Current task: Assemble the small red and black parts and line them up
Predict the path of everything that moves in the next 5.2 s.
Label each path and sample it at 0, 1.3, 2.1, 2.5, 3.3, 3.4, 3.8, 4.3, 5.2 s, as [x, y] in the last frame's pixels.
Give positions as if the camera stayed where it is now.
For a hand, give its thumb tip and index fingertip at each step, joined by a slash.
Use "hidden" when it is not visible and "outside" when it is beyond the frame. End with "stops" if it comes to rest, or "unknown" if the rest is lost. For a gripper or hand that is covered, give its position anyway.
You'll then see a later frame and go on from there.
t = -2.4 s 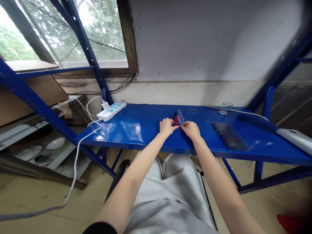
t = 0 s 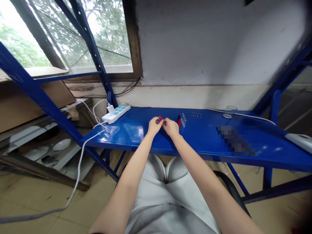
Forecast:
small red cylindrical part: [160, 119] [153, 119] stops
small clear plastic tube: [163, 121] hidden [154, 122] stops
small clear plastic tube: hidden hidden [184, 124] [185, 125] [184, 124] [184, 124] [184, 124] [179, 125] [170, 121]
left hand: [162, 121]/[162, 121] [154, 122]/[153, 123] [178, 128]/[180, 119] [179, 129]/[182, 121] [175, 123]/[175, 122] [174, 123]/[173, 122] [174, 123]/[173, 123] [173, 122]/[172, 122] [176, 125]/[176, 124]
right hand: [163, 123]/[164, 123] [174, 113]/[173, 110] [188, 127]/[186, 126] [185, 127]/[185, 127] [183, 127]/[185, 127] [183, 126]/[185, 127] [184, 126]/[185, 127] [180, 128]/[181, 128] [179, 127]/[179, 128]

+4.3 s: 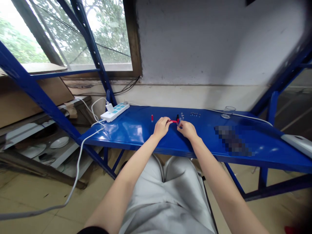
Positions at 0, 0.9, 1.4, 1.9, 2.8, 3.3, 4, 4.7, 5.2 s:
small red cylindrical part: [174, 122] [175, 125] [163, 115] [156, 118] stops
small clear plastic tube: [178, 125] [168, 121] [163, 118] [156, 121] stops
left hand: [172, 122]/[171, 121] [174, 125]/[175, 124] [162, 112]/[162, 112] [156, 115]/[157, 116] [155, 115]/[155, 116] [155, 115]/[155, 116] [168, 114]/[169, 111] [175, 122]/[175, 122] [170, 122]/[171, 120]
right hand: [179, 127]/[180, 128] [177, 127]/[178, 128] [175, 126]/[175, 126] [175, 127]/[175, 128] [176, 126]/[175, 128] [176, 126]/[175, 127] [186, 124]/[186, 125] [182, 124]/[183, 124] [181, 124]/[183, 124]

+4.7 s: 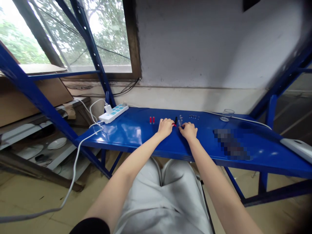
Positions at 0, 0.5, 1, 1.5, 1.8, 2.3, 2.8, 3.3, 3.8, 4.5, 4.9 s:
small red cylindrical part: [175, 125] [170, 124] [172, 123] [173, 123] [175, 124] [174, 127] [159, 118] stops
small clear plastic tube: [180, 124] [180, 125] [178, 125] [177, 126] [173, 125] [166, 123] [159, 121] [157, 123] stops
left hand: [174, 124]/[174, 124] [169, 124]/[169, 122] [169, 124]/[170, 122] [170, 124]/[172, 119] [173, 127]/[177, 121] [172, 126]/[173, 126] [159, 116]/[159, 116] [156, 118]/[157, 119] [156, 118]/[157, 118] [157, 119]/[160, 114] [175, 126]/[179, 115]
right hand: [180, 127]/[182, 127] [180, 126]/[181, 127] [179, 128]/[179, 129] [178, 128]/[178, 129] [177, 127]/[178, 128] [177, 128]/[177, 130] [175, 127]/[174, 127] [175, 127]/[174, 128] [176, 128]/[174, 128] [182, 126]/[180, 127] [181, 126]/[181, 126]

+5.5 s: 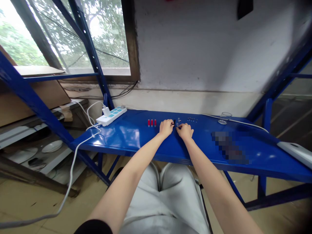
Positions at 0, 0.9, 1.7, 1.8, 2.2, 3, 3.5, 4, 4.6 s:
small clear plastic tube: [177, 126] [174, 127] [173, 128] [174, 128] [173, 129] [173, 128] [172, 128] [171, 127] [168, 125]
left hand: [173, 126]/[174, 125] [167, 126]/[167, 126] [167, 124]/[168, 123] [167, 125]/[169, 121] [168, 127]/[172, 121] [167, 130]/[171, 122] [166, 129]/[171, 124] [171, 125]/[172, 126] [165, 120]/[166, 120]
right hand: [177, 127]/[179, 127] [176, 129]/[176, 131] [175, 129]/[175, 131] [175, 129]/[175, 131] [175, 130]/[176, 131] [173, 128]/[175, 131] [173, 129]/[176, 131] [172, 130]/[174, 132] [171, 129]/[171, 128]

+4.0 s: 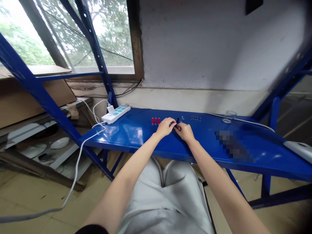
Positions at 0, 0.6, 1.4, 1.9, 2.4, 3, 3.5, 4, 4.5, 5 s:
small black cylindrical part: [175, 125] [172, 120] [163, 120] [163, 121] [162, 123] [162, 127] [162, 127] [162, 127] [162, 127] hidden
small clear plastic tube: [175, 125] [172, 123] [163, 124] [163, 124] [164, 125] [166, 127] hidden hidden hidden hidden
left hand: [175, 123]/[176, 124] [170, 118]/[170, 118] [161, 117]/[163, 118] [162, 117]/[163, 118] [170, 120]/[173, 116] [169, 114]/[173, 109] [166, 126]/[171, 120] [175, 123]/[180, 113] [177, 122]/[178, 120] [171, 121]/[171, 121]
right hand: [176, 128]/[178, 130] [175, 127]/[175, 126] [175, 128]/[175, 129] [179, 126]/[178, 128] [185, 127]/[183, 128] [182, 126]/[181, 127] [175, 127]/[173, 125] [183, 127]/[182, 122] [180, 127]/[180, 123] [178, 125]/[178, 122]

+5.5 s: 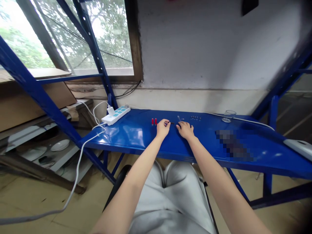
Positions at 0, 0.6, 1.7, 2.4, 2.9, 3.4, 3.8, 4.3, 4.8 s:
small clear plastic tube: [179, 122] [176, 122] [177, 124] [168, 125] [169, 125] [168, 125] [168, 125] [168, 125] hidden
left hand: [169, 123]/[169, 122] [167, 122]/[167, 121] [174, 123]/[173, 123] [168, 121]/[169, 120] [169, 122]/[170, 120] [169, 118]/[169, 115] [161, 121]/[161, 120] [161, 122]/[163, 121] [169, 124]/[172, 116]

